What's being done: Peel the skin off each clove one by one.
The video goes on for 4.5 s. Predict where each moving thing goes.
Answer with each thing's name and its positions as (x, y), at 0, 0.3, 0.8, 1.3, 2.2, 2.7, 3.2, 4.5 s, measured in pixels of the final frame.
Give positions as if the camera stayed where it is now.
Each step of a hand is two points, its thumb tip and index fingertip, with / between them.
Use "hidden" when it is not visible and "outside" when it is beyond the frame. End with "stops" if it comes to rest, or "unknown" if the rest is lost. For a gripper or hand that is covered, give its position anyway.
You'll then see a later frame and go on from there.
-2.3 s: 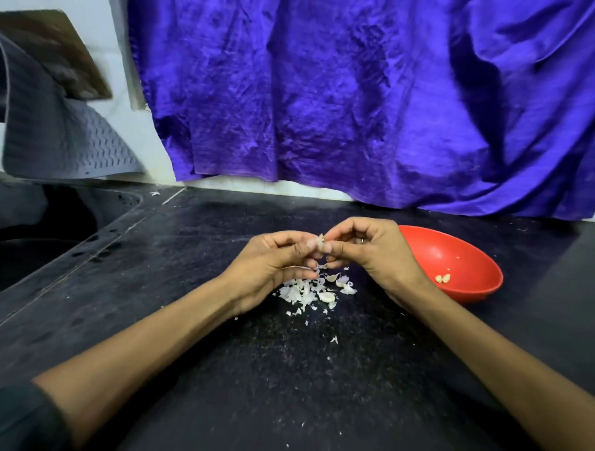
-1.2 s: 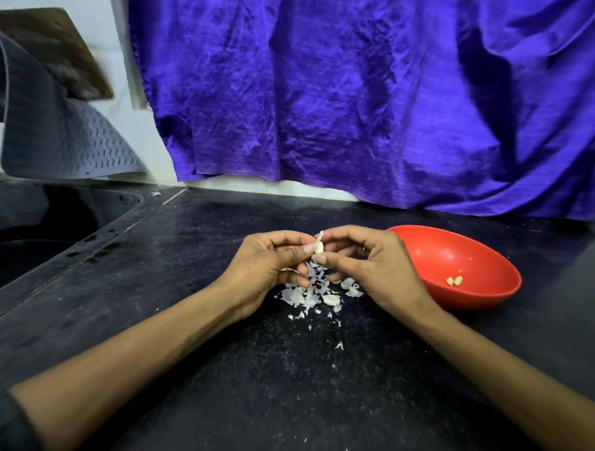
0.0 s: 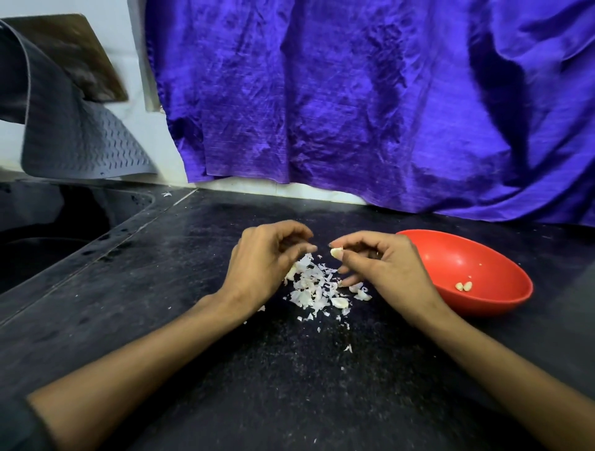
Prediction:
left hand: (316, 245)/(315, 239) (324, 251)/(331, 241) (327, 248)/(326, 245) (323, 252)/(325, 254) (319, 248)/(323, 252) (330, 255)/(328, 253) (320, 246)/(328, 242) (330, 253)/(338, 247)
right hand: (334, 253)/(329, 247) (334, 257)/(333, 251) (337, 257)/(323, 255) (335, 262)/(324, 260) (333, 262)/(319, 259) (343, 250)/(335, 246) (342, 252)/(333, 246) (338, 253)/(329, 249)

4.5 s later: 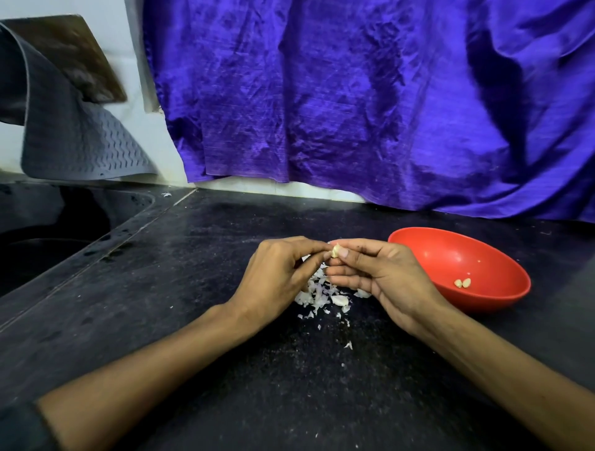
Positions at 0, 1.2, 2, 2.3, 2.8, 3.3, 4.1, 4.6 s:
small garlic clove: (337, 251) (333, 249) (336, 247) (335, 243) (333, 248) (328, 254) (331, 248) (341, 238)
left hand: (330, 252)/(337, 246) (324, 246)/(330, 247) (320, 241)/(318, 242) (320, 238)/(321, 246) (329, 247)/(332, 245) (331, 248)/(327, 257) (323, 244)/(322, 251) (327, 243)/(323, 249)
right hand: (338, 251)/(328, 248) (338, 250)/(324, 244) (335, 252)/(330, 247) (340, 246)/(330, 246) (337, 256)/(328, 248) (332, 260)/(323, 255) (336, 254)/(327, 247) (342, 242)/(340, 236)

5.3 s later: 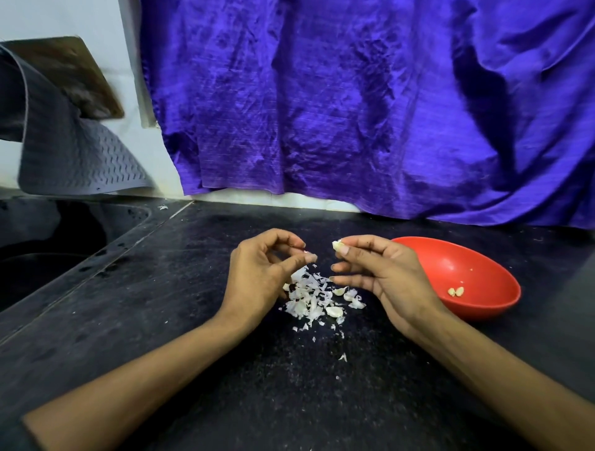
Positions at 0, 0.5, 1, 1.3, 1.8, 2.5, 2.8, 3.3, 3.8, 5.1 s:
small garlic clove: (337, 245) (329, 252) (326, 254) (329, 257) (326, 264) (329, 256) (328, 256) (324, 260) (329, 257) (322, 264)
left hand: (313, 254)/(304, 249) (311, 260)/(322, 254) (316, 254)/(322, 255) (318, 257)/(324, 258) (320, 262)/(324, 266) (311, 255)/(314, 255) (318, 254)/(305, 259) (321, 256)/(318, 257) (319, 258)/(304, 265) (319, 258)/(319, 261)
right hand: (341, 251)/(337, 245) (336, 259)/(325, 256) (335, 258)/(325, 253) (332, 261)/(322, 250) (327, 268)/(319, 256) (331, 258)/(318, 253) (331, 260)/(320, 253) (328, 267)/(318, 258) (331, 264)/(324, 256) (327, 269)/(316, 264)

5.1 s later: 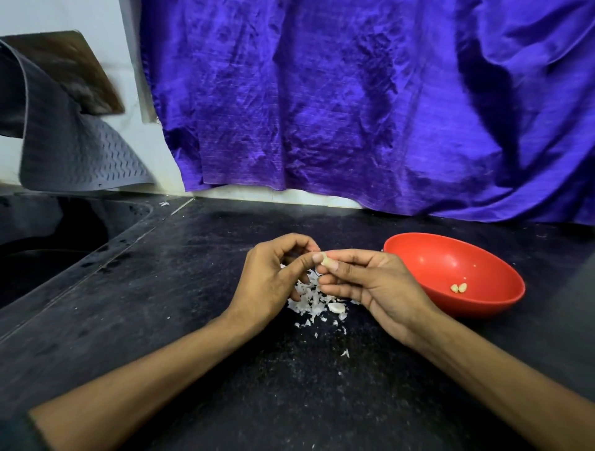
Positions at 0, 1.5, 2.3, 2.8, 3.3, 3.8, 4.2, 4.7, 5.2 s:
left hand: (322, 254)/(322, 257) (319, 251)/(316, 259) (322, 252)/(321, 251) (322, 258)/(321, 257) (321, 251)/(318, 258) (321, 256)/(324, 261) (310, 242)/(307, 249) (319, 257)/(327, 251) (326, 261)/(333, 256)
right hand: (330, 265)/(318, 259) (331, 253)/(321, 252) (335, 257)/(319, 252) (329, 261)/(315, 261) (333, 251)/(315, 249) (325, 260)/(322, 255) (325, 265)/(321, 261) (335, 255)/(325, 248) (333, 260)/(323, 253)

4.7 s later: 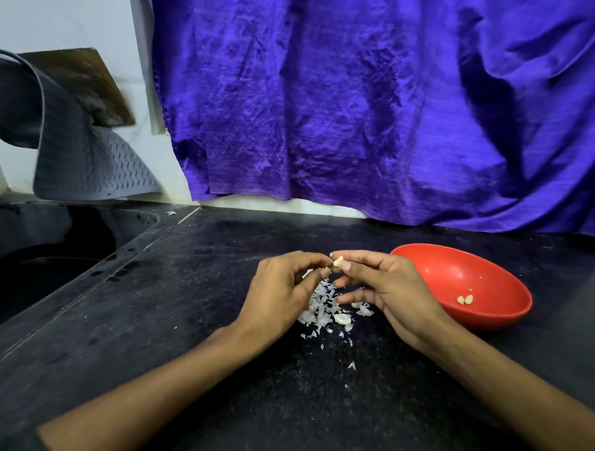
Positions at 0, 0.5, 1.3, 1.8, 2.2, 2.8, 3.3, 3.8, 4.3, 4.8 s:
left hand: (326, 268)/(333, 262) (332, 272)/(339, 267) (328, 263)/(332, 270) (324, 262)/(328, 269) (324, 268)/(322, 270) (330, 271)/(310, 279) (321, 267)/(329, 251) (331, 264)/(332, 260) (332, 265)/(329, 266) (328, 263)/(328, 268)

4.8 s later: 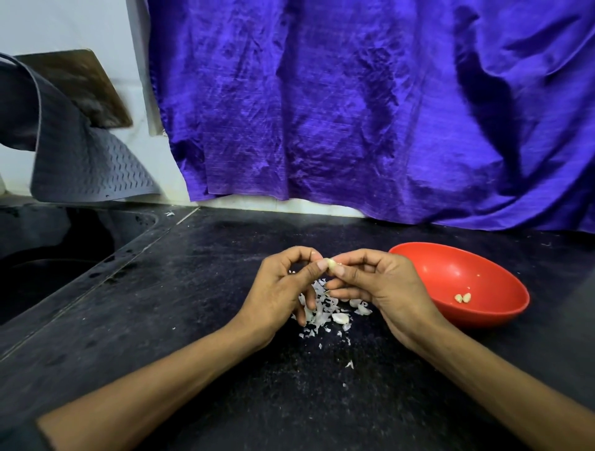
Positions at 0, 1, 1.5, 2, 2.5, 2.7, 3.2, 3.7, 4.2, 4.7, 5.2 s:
small garlic clove: (331, 264) (342, 252) (332, 264) (330, 265) (330, 268) (330, 268) (334, 264) (332, 260) (328, 262) (328, 267) (319, 258)
left hand: (326, 263)/(325, 268) (315, 265)/(317, 254) (324, 261)/(327, 257) (326, 263)/(321, 262) (323, 264)/(321, 272) (324, 264)/(321, 272) (330, 266)/(328, 273) (324, 263)/(332, 260) (328, 265)/(327, 263) (328, 267)/(329, 268) (321, 258)/(320, 260)
right hand: (335, 269)/(329, 264) (346, 258)/(340, 252) (334, 271)/(331, 262) (334, 272)/(328, 263) (330, 273)/(326, 266) (330, 272)/(326, 266) (334, 266)/(331, 262) (340, 266)/(328, 262) (338, 266)/(329, 261) (336, 265)/(327, 266) (331, 274)/(335, 272)

